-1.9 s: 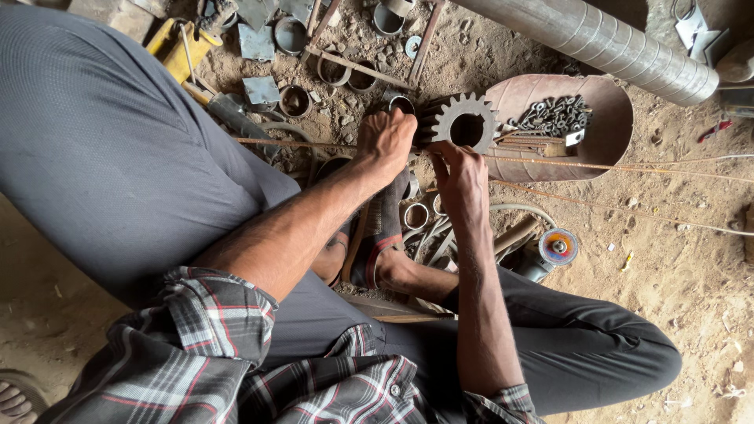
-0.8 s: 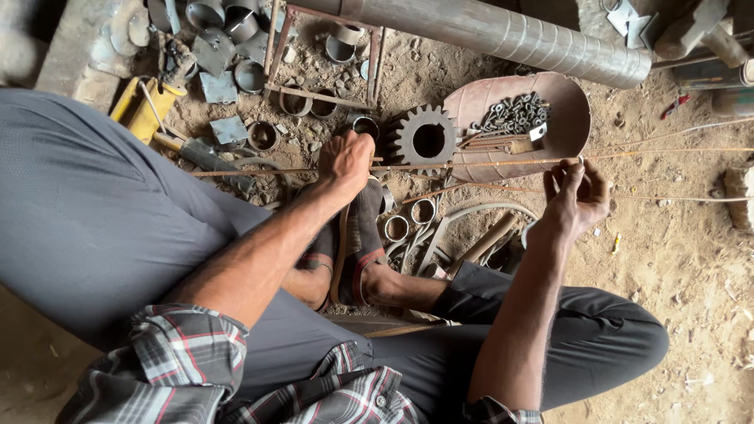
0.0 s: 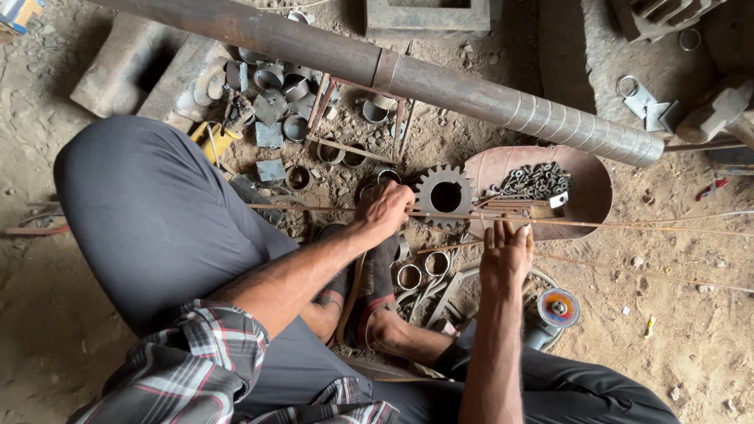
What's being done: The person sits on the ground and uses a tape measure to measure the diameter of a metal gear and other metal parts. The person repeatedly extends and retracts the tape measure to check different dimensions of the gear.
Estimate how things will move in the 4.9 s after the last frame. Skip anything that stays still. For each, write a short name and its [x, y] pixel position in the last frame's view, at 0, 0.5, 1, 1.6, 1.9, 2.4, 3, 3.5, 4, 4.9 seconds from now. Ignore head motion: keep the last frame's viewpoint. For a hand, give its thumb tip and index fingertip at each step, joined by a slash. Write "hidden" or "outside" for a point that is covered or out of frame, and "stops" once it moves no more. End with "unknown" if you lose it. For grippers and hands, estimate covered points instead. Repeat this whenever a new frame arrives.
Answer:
long thin rusty metal rod: [501, 219] [503, 221] [508, 215] [520, 221] [516, 222] [516, 222] [514, 225] [508, 225] [509, 224] [503, 221]
short rusty metal rod piece: [426, 213] [422, 213] [416, 197] [411, 207] [405, 207] [432, 204] [452, 219] stops
small white chalk piece: [528, 226] [532, 227] [561, 229] [538, 228] [540, 228] [539, 230] [496, 227] [490, 226] [478, 221] [483, 220]
left hand: [402, 203]/[404, 204] [393, 201]/[399, 202] [401, 203]/[420, 194] [401, 209]/[403, 204] [396, 205]/[403, 197] [422, 203]/[426, 199] [427, 211]/[433, 208] [422, 206]/[431, 212] [419, 211]/[429, 212] [424, 220]/[432, 213]
right hand: [527, 227]/[514, 214] [528, 231]/[528, 224] [563, 236]/[559, 237] [543, 232]/[540, 234] [545, 233]/[543, 233] [544, 235]/[541, 235] [503, 230]/[497, 231] [495, 228]/[493, 230] [484, 226]/[485, 229] [490, 224]/[491, 224]

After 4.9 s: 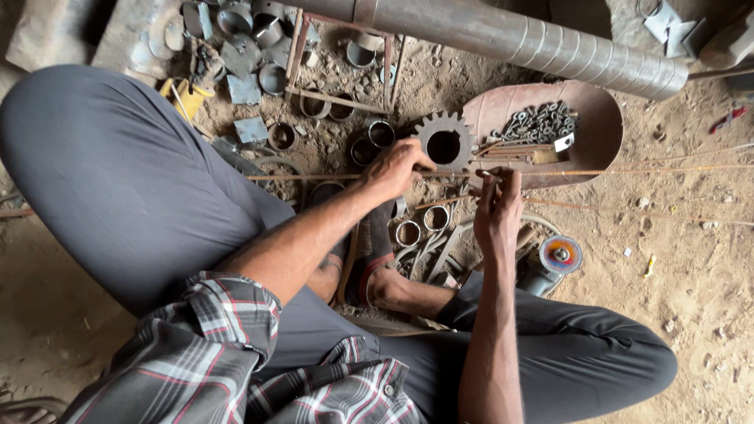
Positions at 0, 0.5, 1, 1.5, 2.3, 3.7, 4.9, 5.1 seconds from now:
small white chalk piece: [485, 173] [461, 177] hidden hidden [455, 173] [458, 179] hidden hidden
left hand: [421, 176]/[429, 169] [422, 176]/[430, 169] [421, 167]/[414, 166] [412, 142]/[427, 110] [434, 213]/[477, 182] [444, 205]/[472, 164] [451, 239]/[459, 237] [465, 246]/[496, 258]
right hand: [493, 178]/[494, 177] [461, 182]/[467, 179] [451, 185]/[460, 177] [450, 181]/[455, 177] [460, 175]/[460, 176] [462, 181]/[456, 171] [524, 207]/[512, 204] [547, 209]/[533, 211]

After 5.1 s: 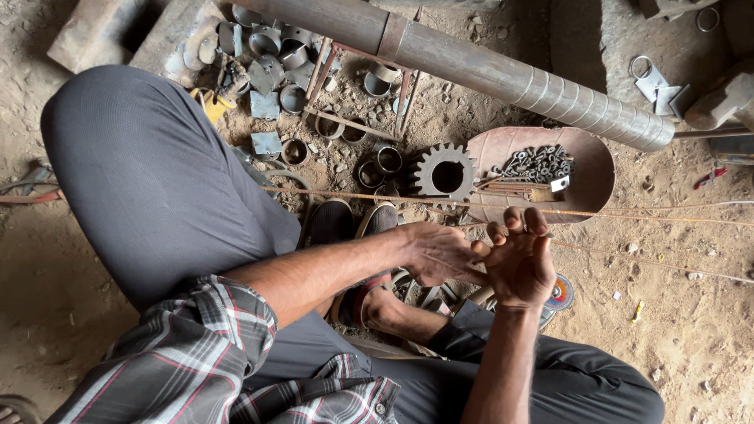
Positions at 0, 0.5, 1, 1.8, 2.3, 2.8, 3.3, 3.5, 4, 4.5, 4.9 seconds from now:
small white chalk piece: hidden hidden hidden hidden [498, 239] [495, 235] [486, 233] [480, 232] [493, 228] [496, 253] [502, 272]
left hand: [465, 269]/[494, 283] [454, 301]/[501, 288] [439, 306]/[497, 293] [436, 276]/[482, 286] [443, 254]/[465, 270] [425, 278]/[477, 284] [421, 280]/[477, 286] [419, 281]/[478, 288] [435, 274]/[465, 273] [484, 276]/[474, 282] [470, 280]/[467, 294]
right hand: [547, 237]/[533, 238] [557, 253]/[542, 247] [538, 262]/[519, 243] [513, 239]/[496, 231] [504, 243]/[489, 237] [499, 239]/[485, 232] [486, 234]/[473, 230] [481, 233]/[469, 231] [499, 229]/[484, 222] [499, 257]/[489, 254] [505, 276]/[493, 273]

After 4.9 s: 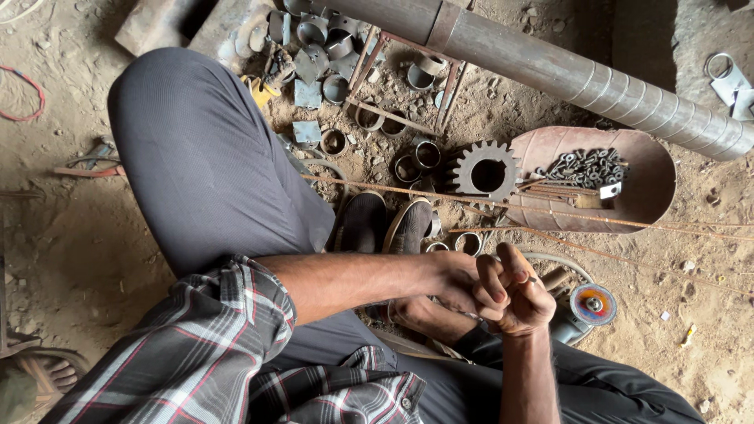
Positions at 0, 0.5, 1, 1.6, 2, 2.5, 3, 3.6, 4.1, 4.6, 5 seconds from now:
small white chalk piece: [533, 279] [540, 283] [539, 278] [651, 248] [658, 249] [631, 238] hidden hidden hidden [608, 238] [549, 243]
left hand: [496, 285]/[492, 300] [488, 316]/[487, 310] [498, 268]/[508, 283] [538, 324]/[534, 320] [574, 346]/[579, 375] [565, 328]/[569, 338] [478, 292]/[497, 277] [441, 302]/[449, 278] [494, 205]/[493, 202] [505, 202]/[506, 195] [526, 187]/[520, 183]
right hand: [535, 283]/[523, 279] [543, 289]/[529, 285] [540, 283]/[525, 275] [650, 250]/[635, 254] [655, 252]/[641, 254] [626, 243]/[616, 244] [620, 251]/[598, 235] [535, 256]/[520, 237] [649, 276]/[646, 273] [609, 242]/[599, 237] [549, 246]/[535, 240]

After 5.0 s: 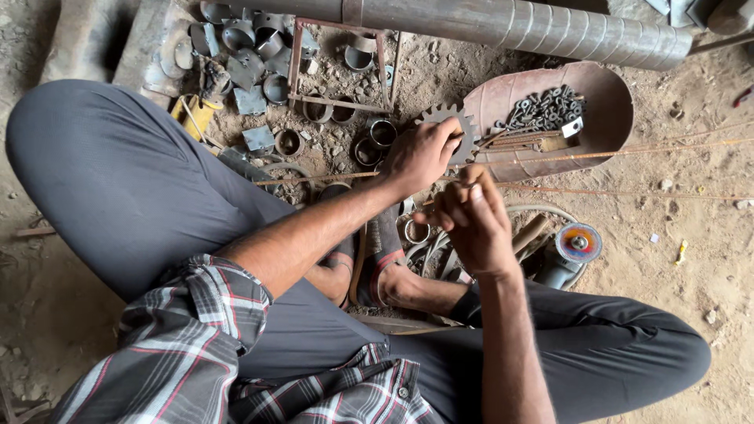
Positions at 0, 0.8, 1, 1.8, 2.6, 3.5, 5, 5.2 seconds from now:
small white chalk piece: [475, 186] [422, 228] [446, 217] [419, 227] [424, 226] [402, 219] [613, 172] [613, 172]
left hand: [459, 138]/[453, 136] [465, 215]/[464, 166] [460, 226]/[463, 168] [446, 260]/[461, 173] [454, 248]/[465, 166] [452, 200]/[447, 172] [434, 159]/[438, 154] [434, 159]/[440, 155]
right hand: [474, 189]/[461, 186] [423, 227]/[419, 231] [441, 218]/[437, 221] [434, 226]/[430, 230] [423, 225]/[419, 229] [405, 218]/[400, 222] [612, 180]/[599, 168] [611, 177]/[598, 167]

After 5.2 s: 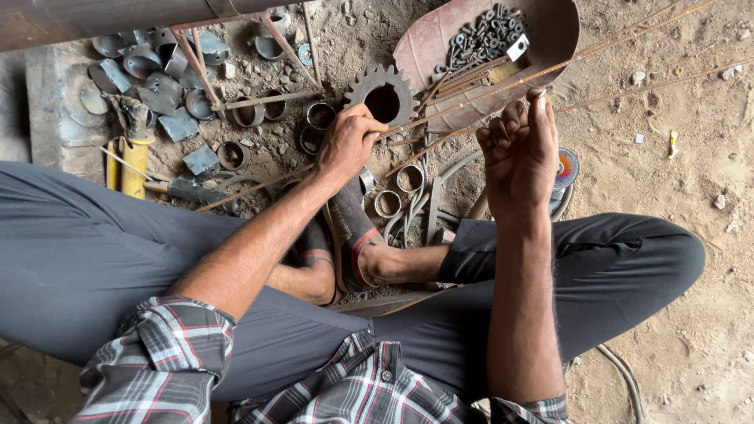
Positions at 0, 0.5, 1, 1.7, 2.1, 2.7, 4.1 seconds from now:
long thin rusty metal rod: [454, 110] [453, 109] [432, 118] [425, 118] [427, 116] [419, 123] [422, 123]
small white chalk piece: [542, 95] [542, 97] [531, 100] [516, 100] [512, 98] [501, 100] [506, 105]
left hand: [377, 136]/[382, 130] [373, 135]/[383, 133] [347, 142]/[378, 137] [333, 150]/[378, 139] [349, 150]/[380, 136] [364, 149]/[368, 132] [354, 156]/[356, 148]
right hand: [542, 102]/[527, 95] [541, 106]/[528, 95] [534, 107]/[521, 100] [519, 106]/[508, 100] [514, 104]/[503, 99] [504, 103]/[494, 108] [510, 109]/[498, 110]

